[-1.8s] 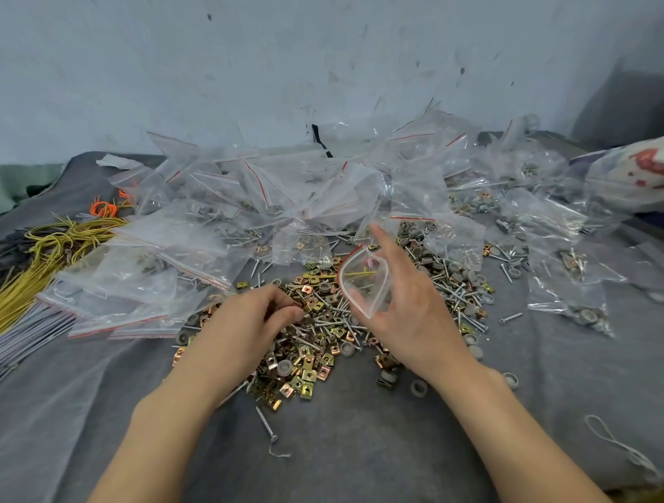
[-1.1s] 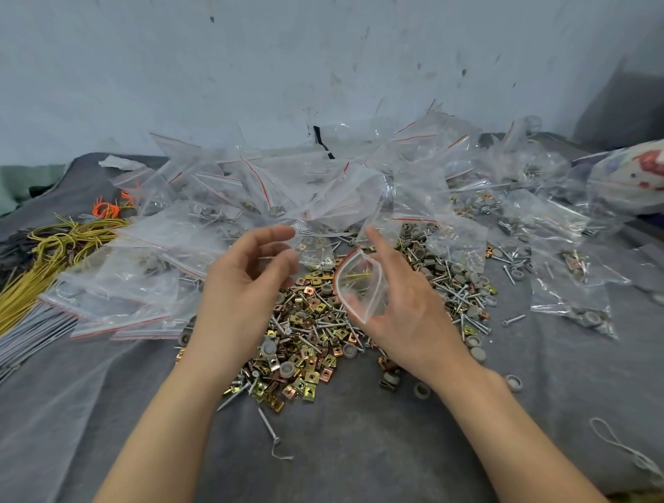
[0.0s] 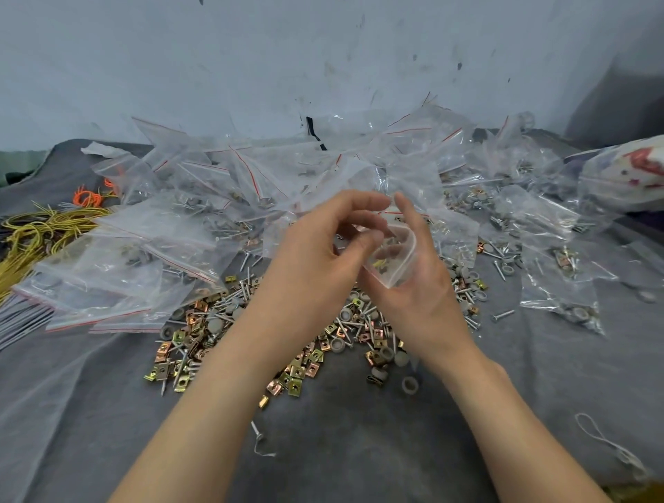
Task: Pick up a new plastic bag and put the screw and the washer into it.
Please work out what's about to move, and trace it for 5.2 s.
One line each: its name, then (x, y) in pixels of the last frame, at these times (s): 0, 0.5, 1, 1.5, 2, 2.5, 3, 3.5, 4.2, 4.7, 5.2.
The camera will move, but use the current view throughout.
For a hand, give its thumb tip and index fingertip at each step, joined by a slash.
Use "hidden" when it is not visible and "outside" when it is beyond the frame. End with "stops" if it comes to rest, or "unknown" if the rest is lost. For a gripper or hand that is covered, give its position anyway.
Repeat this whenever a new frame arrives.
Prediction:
clear zip bag with red strip: (392, 261) (425, 259) (439, 253) (437, 254) (431, 260) (433, 260) (430, 261) (407, 257) (435, 256) stops
silver screw: hidden hidden hidden hidden hidden (303, 258) (297, 232) (366, 184) hidden hidden hidden
left hand: (378, 231)/(392, 204) (338, 294)/(341, 287) (342, 320)/(336, 301) (329, 298)/(340, 295) (293, 256)/(312, 251) (305, 257)/(309, 224) (293, 242)/(288, 219) (354, 157)/(352, 141) (335, 296)/(346, 293) (362, 318)/(364, 310) (356, 312)/(374, 303)
right hand: (348, 265)/(402, 188) (411, 223)/(437, 185) (437, 207)/(459, 182) (433, 209)/(454, 183) (430, 212)/(448, 182) (432, 210)/(449, 181) (427, 215)/(447, 181) (372, 239)/(413, 177) (429, 213)/(451, 173) (428, 210)/(455, 168) (426, 210)/(458, 170)

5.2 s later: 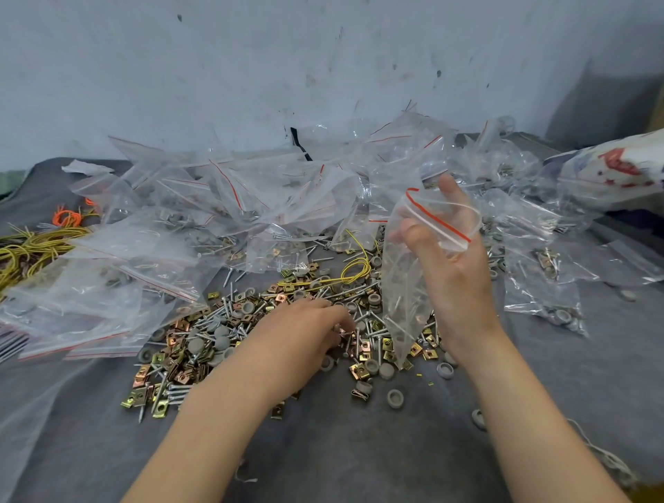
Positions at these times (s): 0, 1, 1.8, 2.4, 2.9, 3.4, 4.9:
clear zip bag with red strip: (413, 265) (427, 266) (432, 263) (434, 264) (436, 258) (410, 264) (439, 265)
silver screw: hidden (307, 262) (283, 255) (306, 253) (356, 197) (400, 188) hidden
left hand: (339, 324)/(357, 315) (312, 268)/(323, 257) (295, 267)/(307, 249) (309, 265)/(313, 248) (328, 196)/(338, 182) (379, 174)/(399, 162) (327, 327)/(339, 318)
right hand: (401, 221)/(431, 180) (411, 221)/(439, 175) (422, 212)/(443, 159) (414, 214)/(438, 172) (436, 211)/(455, 170) (373, 253)/(412, 177) (418, 221)/(449, 168)

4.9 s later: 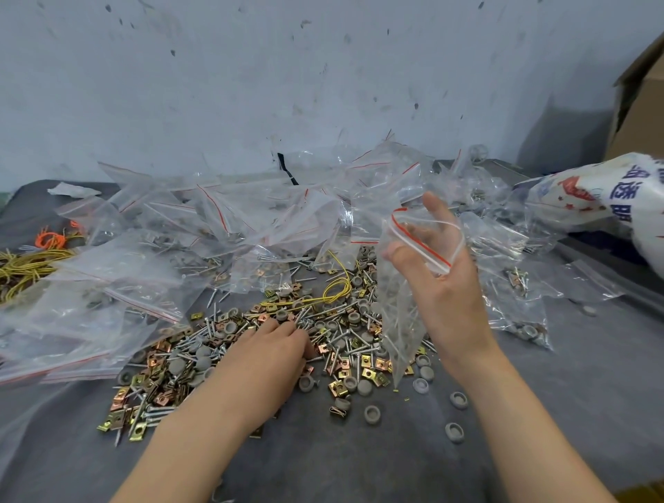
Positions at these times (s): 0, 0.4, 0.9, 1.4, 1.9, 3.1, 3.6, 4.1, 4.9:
silver screw: hidden hidden (291, 281) (287, 280) (299, 281) (293, 276) (280, 275) (286, 267) (339, 202)
left hand: (308, 345)/(319, 336) (303, 323)/(311, 320) (295, 290)/(307, 275) (296, 288)/(303, 273) (299, 296)/(299, 270) (294, 285)/(295, 268) (293, 281)/(296, 256) (293, 276)/(293, 257) (320, 187)/(327, 175)
right hand: (389, 244)/(415, 196) (382, 242)/(404, 206) (386, 241)/(396, 214) (387, 240)/(409, 201) (386, 239)/(395, 212) (385, 242)/(392, 218) (384, 242)/(398, 207) (382, 250)/(393, 221) (371, 255)/(391, 218)

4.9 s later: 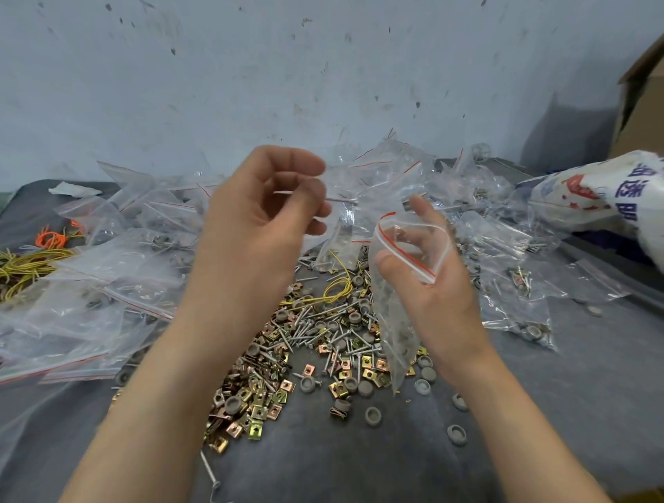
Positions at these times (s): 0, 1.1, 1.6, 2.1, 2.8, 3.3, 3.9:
clear zip bag with red strip: (399, 286) (415, 285) stops
silver screw: hidden hidden hidden hidden (323, 311) (313, 294) (324, 295)
left hand: (319, 185)/(326, 172) (315, 342)/(329, 328) (337, 340)/(337, 329) (340, 351)/(352, 327) (324, 320)/(334, 310) (319, 296)/(332, 284) (321, 297)/(334, 293)
right hand: (371, 254)/(392, 216) (396, 247)/(408, 198) (403, 239)/(430, 191) (401, 240)/(428, 196) (406, 240)/(431, 193) stops

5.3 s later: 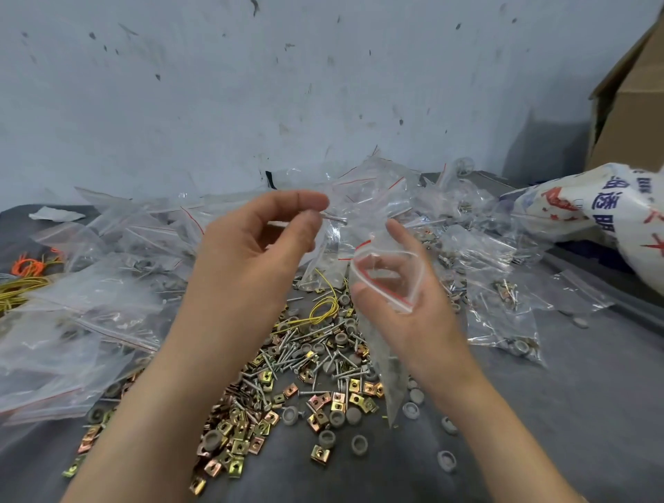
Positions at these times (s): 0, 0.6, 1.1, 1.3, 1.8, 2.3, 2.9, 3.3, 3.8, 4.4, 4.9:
clear zip bag with red strip: (384, 308) (395, 312) (406, 305) (404, 306) (393, 305) (393, 306) (391, 310) (395, 309) (395, 309) (394, 308) (362, 313)
brass square clip washer: hidden hidden hidden hidden hidden hidden (272, 314) (279, 323) (290, 329) (294, 314) hidden
left hand: (317, 212)/(332, 202) (304, 250)/(314, 235) (265, 363)/(262, 339) (263, 369)/(266, 346) (268, 365)/(275, 352) (276, 359)/(270, 358) (269, 321)/(279, 308) (268, 323)/(287, 311) (291, 332)/(302, 315) (285, 323)/(299, 304) (356, 256)/(369, 243)
right hand: (349, 288)/(378, 231) (381, 272)/(388, 226) (398, 264)/(403, 222) (395, 259)/(407, 219) (387, 258)/(396, 221) (383, 259)/(389, 225) (382, 263)/(392, 224) (388, 261)/(397, 224) (388, 263)/(397, 226) (384, 264)/(395, 224) (323, 301)/(346, 241)

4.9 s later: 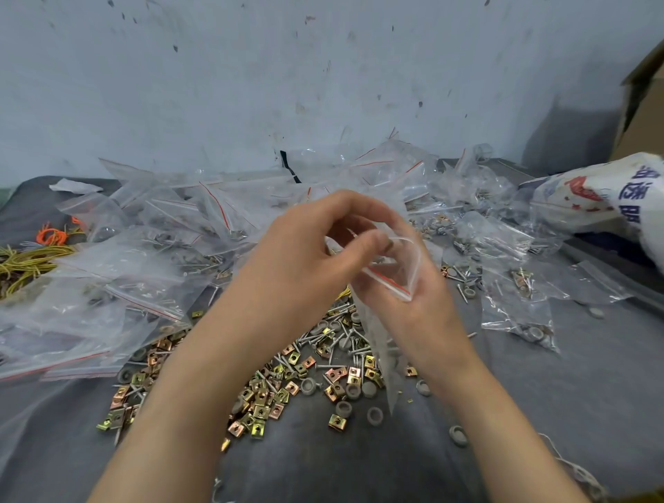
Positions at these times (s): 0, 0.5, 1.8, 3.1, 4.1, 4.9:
clear zip bag with red strip: (384, 290) (394, 294) (389, 288) (376, 283) (369, 286) (388, 276)
brass square clip washer: hidden hidden (317, 292) (315, 273) hidden hidden
left hand: (386, 232)/(402, 219) (298, 296)/(306, 292) (319, 296)/(328, 291) (321, 283)/(328, 273) (301, 201)/(314, 192) (300, 341)/(295, 334)
right hand: (347, 277)/(370, 220) (368, 266)/(383, 229) (361, 264)/(373, 227) (353, 257)/(369, 222) (342, 261)/(367, 224) (364, 253)/(389, 220)

